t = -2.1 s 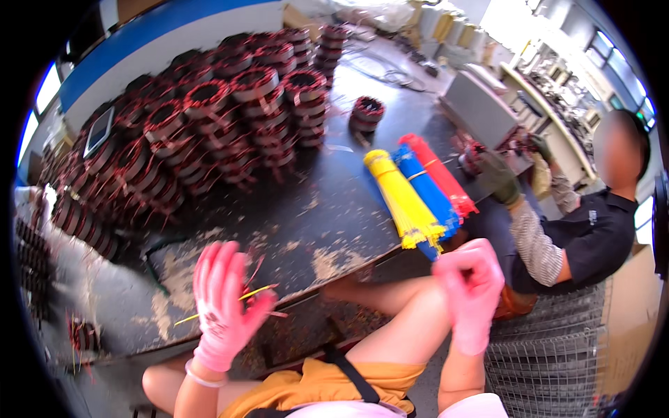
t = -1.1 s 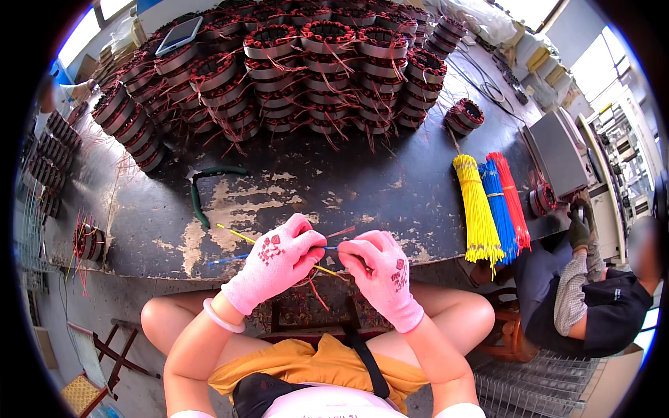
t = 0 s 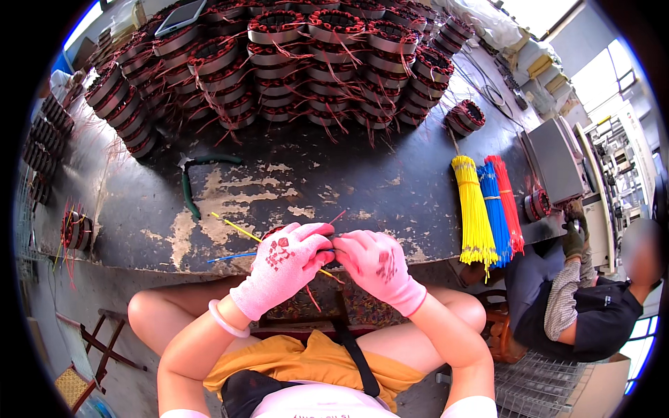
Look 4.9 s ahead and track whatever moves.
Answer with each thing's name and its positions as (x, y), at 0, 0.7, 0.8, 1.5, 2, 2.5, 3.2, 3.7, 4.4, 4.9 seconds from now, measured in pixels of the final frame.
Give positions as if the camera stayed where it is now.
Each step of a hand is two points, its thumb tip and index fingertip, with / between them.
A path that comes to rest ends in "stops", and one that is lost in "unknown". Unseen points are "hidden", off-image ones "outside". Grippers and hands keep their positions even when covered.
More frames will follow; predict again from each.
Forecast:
right hand: (340, 256)/(339, 243) (339, 251)/(342, 249) (345, 257)/(349, 245) (338, 260)/(342, 250) (344, 262)/(340, 271) (390, 204)/(376, 201) (335, 242)/(329, 255) (335, 258)/(331, 264) (342, 257)/(344, 258) (343, 258)/(354, 256)

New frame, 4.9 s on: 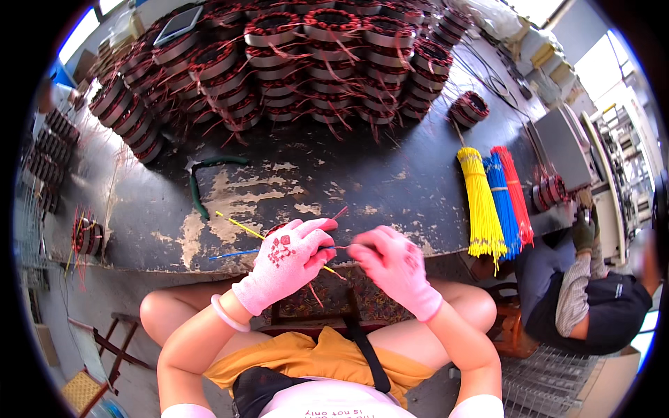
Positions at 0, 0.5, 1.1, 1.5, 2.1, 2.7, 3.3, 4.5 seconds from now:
blue lead wire: (252, 252) (236, 254) (234, 253) (232, 254) (235, 251) (239, 258) (310, 247) (246, 236)
red lead wire: hidden hidden hidden hidden (511, 197) (539, 220) (275, 238) (248, 243)
left hand: (325, 255)/(327, 246) (305, 234)/(314, 212) (293, 229)/(303, 210) (292, 231)/(299, 210) (296, 230)/(303, 209) (306, 234)/(310, 207) (292, 235)/(304, 221) (321, 247)/(321, 237)
right hand: (351, 253)/(362, 251) (328, 243)/(341, 257) (521, 225)/(523, 231) (522, 219)/(523, 222) (529, 212)/(528, 216) (551, 259)/(547, 261) (356, 244)/(357, 235) (341, 234)/(337, 228)

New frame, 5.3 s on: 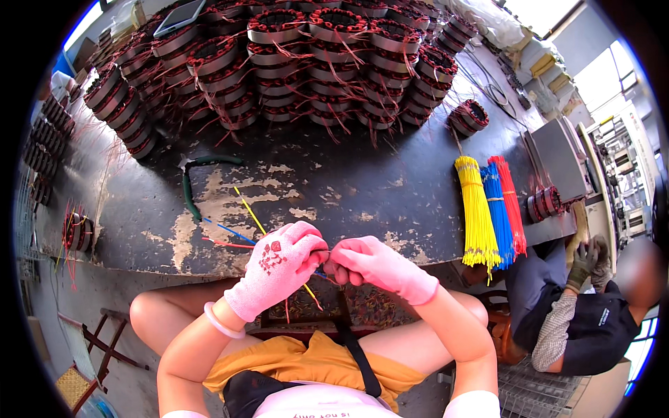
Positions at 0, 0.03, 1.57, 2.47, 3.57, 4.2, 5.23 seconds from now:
right hand: (335, 255)/(327, 270) (336, 254)/(331, 263) (337, 255)/(332, 263) (342, 265)/(342, 243) (335, 259)/(330, 276) (334, 256)/(334, 264) (328, 254)/(329, 273)

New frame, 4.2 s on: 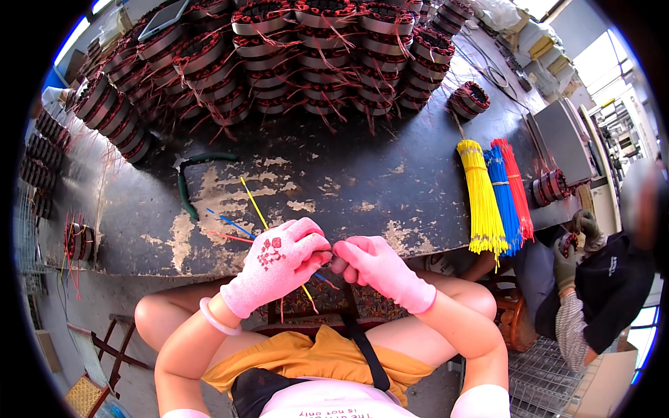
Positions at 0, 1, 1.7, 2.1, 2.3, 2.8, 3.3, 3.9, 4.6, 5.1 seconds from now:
wound motor stator: hidden hidden (282, 257) (281, 248) (291, 247) (284, 230) (278, 214) stops
blue lead wire: (247, 232) (247, 233) (241, 236) (289, 252) (299, 250) (245, 240) (281, 213) (279, 208) stops
red lead wire: (248, 240) (248, 242) (243, 243) (285, 245) (300, 242) (292, 224) (284, 206) (273, 202) (271, 206) (271, 208)
green-handled cutting pliers: (189, 172) (189, 172) (189, 172) (189, 172) (189, 172) (193, 172) (354, 198) (346, 227) (354, 239) (349, 233)
left hand: (317, 259)/(323, 251) (318, 258)/(321, 251) (315, 251)/(318, 244) (278, 294)/(285, 226) (296, 282)/(296, 222) (317, 262)/(303, 216) (288, 245)/(277, 191) (276, 242)/(279, 184) (276, 243)/(274, 179) (279, 242)/(274, 179)
right hand: (335, 250)/(335, 258) (328, 248)/(331, 268) (344, 239)/(352, 236) (322, 227)/(331, 233) (312, 200)/(323, 190) (200, 203)/(227, 157) (361, 229)/(341, 217) (346, 242)/(340, 248) (358, 248)/(347, 260) (349, 238)/(345, 254)

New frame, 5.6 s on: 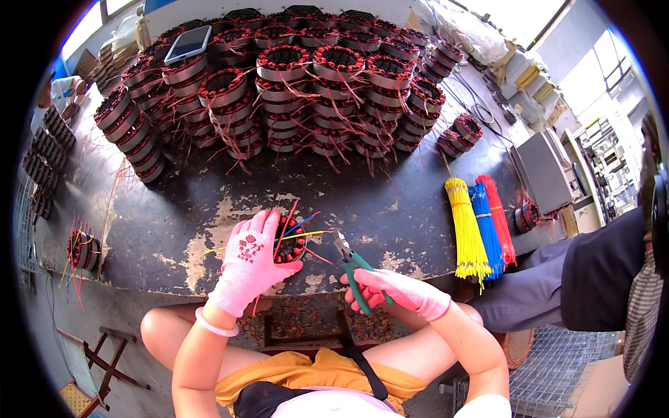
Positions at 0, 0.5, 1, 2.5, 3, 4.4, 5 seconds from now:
wound motor stator: (281, 239) (278, 240) (274, 236) (59, 248) (76, 248) stops
blue lead wire: (291, 230) (286, 225) (277, 223) (71, 235) hidden hidden hidden
red lead wire: (279, 241) (277, 248) (273, 245) (69, 246) hidden hidden hidden
green-handled cutting pliers: (353, 263) (359, 252) (341, 263) (202, 199) stops
wound motor stator: hidden hidden hidden hidden hidden (368, 238) (348, 247)
left hand: (294, 266)/(275, 211) (298, 260)/(264, 214) (297, 252)/(252, 213) (79, 249)/(65, 230) (65, 246)/(61, 233) (298, 292)/(299, 262) (346, 273)/(362, 252)
right hand: (354, 272)/(344, 282) (358, 258)/(344, 272) (345, 260)/(330, 281) (270, 272)/(265, 247) (300, 312)/(283, 276) (352, 261)/(366, 254) (469, 272)/(477, 280)

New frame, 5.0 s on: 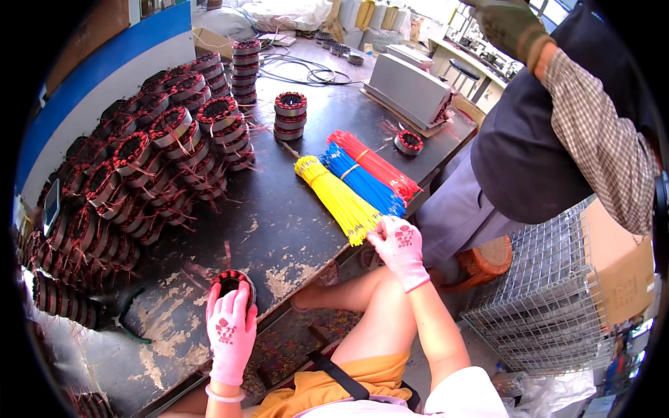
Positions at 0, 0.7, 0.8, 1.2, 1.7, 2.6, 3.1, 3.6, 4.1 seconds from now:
wound motor stator: (232, 289) (217, 324) (220, 323) (220, 332) (221, 330) (230, 328) (229, 327) hidden hidden
yellow lead wire: (345, 201) (197, 324) (198, 322) (198, 334) (207, 328) stops
left hand: (248, 309)/(244, 286) (219, 319)/(212, 307) (220, 310)/(216, 301) (220, 319)/(216, 310) (226, 312)/(222, 301) (244, 314)/(238, 305) stops
right hand: (369, 232)/(384, 233) (247, 313)/(246, 301) (251, 318)/(251, 309) (251, 323)/(251, 314) (242, 304)/(240, 302) (246, 298)/(245, 292) (248, 307)/(255, 316) (247, 304)/(252, 296) (246, 305)/(250, 301)

